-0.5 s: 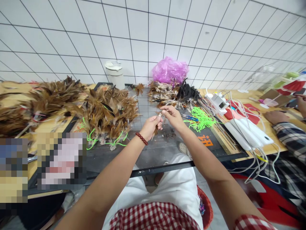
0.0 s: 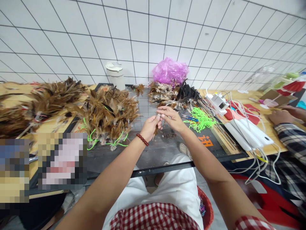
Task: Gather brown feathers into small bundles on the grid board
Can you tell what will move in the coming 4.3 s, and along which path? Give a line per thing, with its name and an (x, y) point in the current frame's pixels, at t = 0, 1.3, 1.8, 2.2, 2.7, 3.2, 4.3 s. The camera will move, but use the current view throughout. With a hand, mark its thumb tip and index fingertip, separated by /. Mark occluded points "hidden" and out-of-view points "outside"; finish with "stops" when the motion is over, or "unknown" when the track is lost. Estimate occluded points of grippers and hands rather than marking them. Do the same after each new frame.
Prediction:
small bundle of brown feathers: (157, 127) (165, 116) (159, 126) (158, 127) (157, 128) (160, 128) (153, 124)
left hand: (162, 114)/(161, 120) (161, 118)/(161, 123) (163, 116)/(162, 121) (162, 115)/(161, 122) (162, 116)/(161, 124) (164, 117)/(165, 121) (150, 109)/(151, 114)
right hand: (162, 116)/(156, 111) (174, 106)/(172, 110) (161, 114)/(161, 116) (162, 117)/(155, 114) (162, 117)/(157, 117) (163, 114)/(163, 117) (183, 118)/(182, 119)

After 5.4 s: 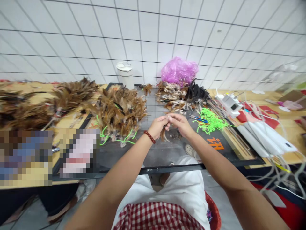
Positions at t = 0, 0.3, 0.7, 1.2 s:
right hand: (171, 119)/(168, 117) (172, 122)/(169, 118) (173, 122)/(171, 120) (173, 120)/(174, 122)

